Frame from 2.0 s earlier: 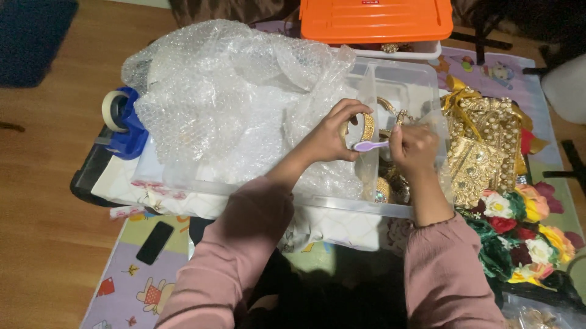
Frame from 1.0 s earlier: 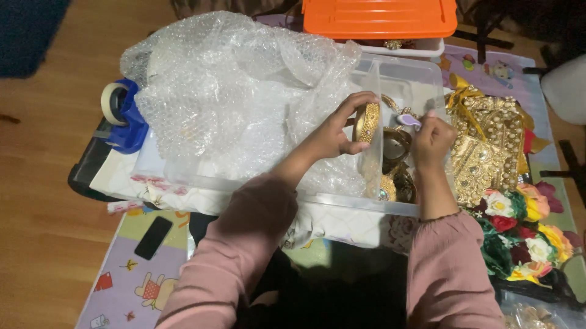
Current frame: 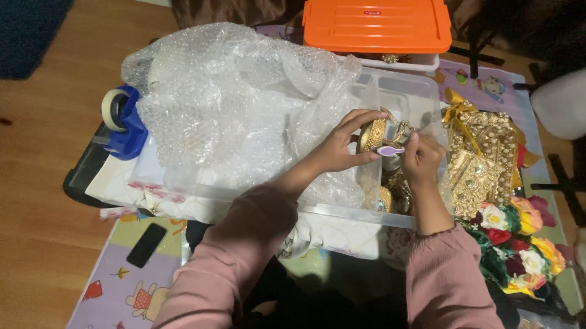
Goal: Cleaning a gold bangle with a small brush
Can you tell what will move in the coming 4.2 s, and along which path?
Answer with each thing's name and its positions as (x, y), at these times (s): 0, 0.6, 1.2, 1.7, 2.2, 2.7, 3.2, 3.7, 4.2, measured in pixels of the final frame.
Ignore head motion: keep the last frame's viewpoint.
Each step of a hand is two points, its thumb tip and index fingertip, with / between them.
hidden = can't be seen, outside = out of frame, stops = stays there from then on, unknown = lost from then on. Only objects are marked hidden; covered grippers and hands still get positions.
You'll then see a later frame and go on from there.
small purple toothbrush: (396, 151) (402, 144) (402, 136) (391, 141) (396, 144) (389, 157) (396, 144) (398, 136) (382, 150)
left hand: (381, 155)/(384, 112) (384, 163)/(387, 114) (379, 157)/(384, 119) (375, 152)/(381, 117) (377, 159)/(384, 123) (375, 164)/(382, 118) (373, 164)/(380, 118) (371, 157)/(376, 114) (371, 155)/(375, 112)

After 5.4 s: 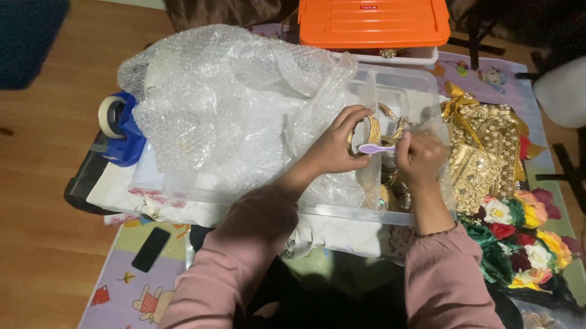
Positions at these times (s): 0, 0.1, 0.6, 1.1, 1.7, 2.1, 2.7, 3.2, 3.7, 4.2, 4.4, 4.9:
small purple toothbrush: (382, 149) (387, 142) (384, 146) (394, 137) (394, 142) (378, 150) (382, 142) (386, 137) (390, 139) (382, 152) (393, 139) (390, 140)

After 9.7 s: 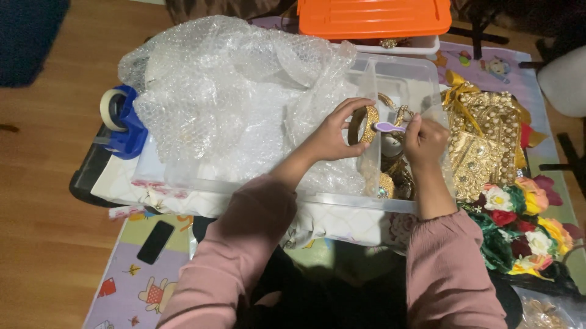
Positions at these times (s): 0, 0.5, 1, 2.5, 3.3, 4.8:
wide gold bangle: (364, 126) (365, 125) (365, 125) (358, 118) (356, 119) (351, 122)
small purple toothbrush: (396, 129) (397, 126) (395, 130) (389, 128) (387, 129) (378, 130)
left hand: (368, 145)/(374, 103) (367, 145)/(373, 101) (366, 145)/(373, 101) (365, 134)/(366, 95) (367, 135)/(367, 96) (360, 144)/(356, 100)
right hand: (416, 116)/(411, 137) (417, 115)/(412, 135) (413, 115)/(409, 134) (408, 115)/(405, 136) (407, 115)/(402, 136) (395, 109)/(393, 134)

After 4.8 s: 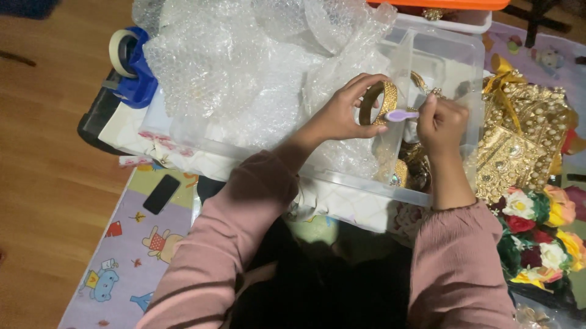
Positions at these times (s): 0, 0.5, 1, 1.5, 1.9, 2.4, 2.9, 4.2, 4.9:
wide gold bangle: (380, 103) (380, 105) (382, 105) (379, 103) (376, 101) (376, 104) (380, 108) (384, 110) (384, 114)
small purple toothbrush: (407, 115) (427, 117) (427, 100) (415, 106) (422, 102) (413, 104) (410, 117) (400, 126) (414, 111)
left hand: (386, 128)/(390, 78) (382, 132)/(390, 83) (383, 131)/(392, 83) (387, 125)/(388, 77) (384, 124)/(384, 75) (383, 127)/(387, 78) (386, 134)/(394, 82) (386, 137)/(396, 86) (381, 135)/(407, 89)
right hand: (431, 94)/(423, 121) (445, 94)/(432, 119) (448, 87)/(436, 121) (439, 93)/(430, 122) (449, 92)/(430, 119) (445, 92)/(425, 120) (434, 99)/(421, 124) (435, 106)/(431, 129) (447, 96)/(437, 124)

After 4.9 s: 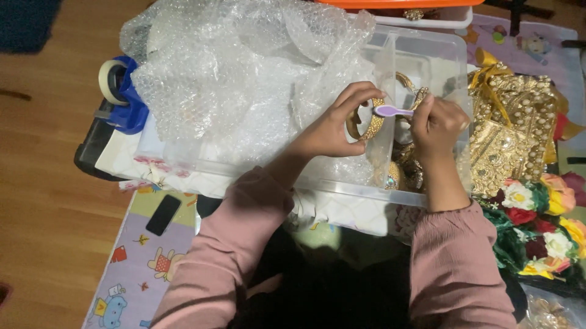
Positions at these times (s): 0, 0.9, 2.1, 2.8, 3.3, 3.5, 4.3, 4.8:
small purple toothbrush: (398, 111) (389, 138) (397, 116) (397, 108) (395, 124) (395, 129) (404, 124) (402, 109)
left hand: (366, 139)/(386, 93) (370, 142)/(378, 90) (371, 143)/(381, 97) (369, 145)/(383, 100) (370, 144)/(380, 98) (370, 143)/(377, 96) (371, 149)/(380, 102) (369, 148)/(379, 102)
right hand: (429, 95)/(423, 123) (416, 110)/(414, 133) (429, 99)/(424, 124) (424, 94)/(422, 119) (427, 99)/(423, 124) (424, 104)/(421, 129) (422, 96)/(424, 121) (422, 89)/(422, 117)

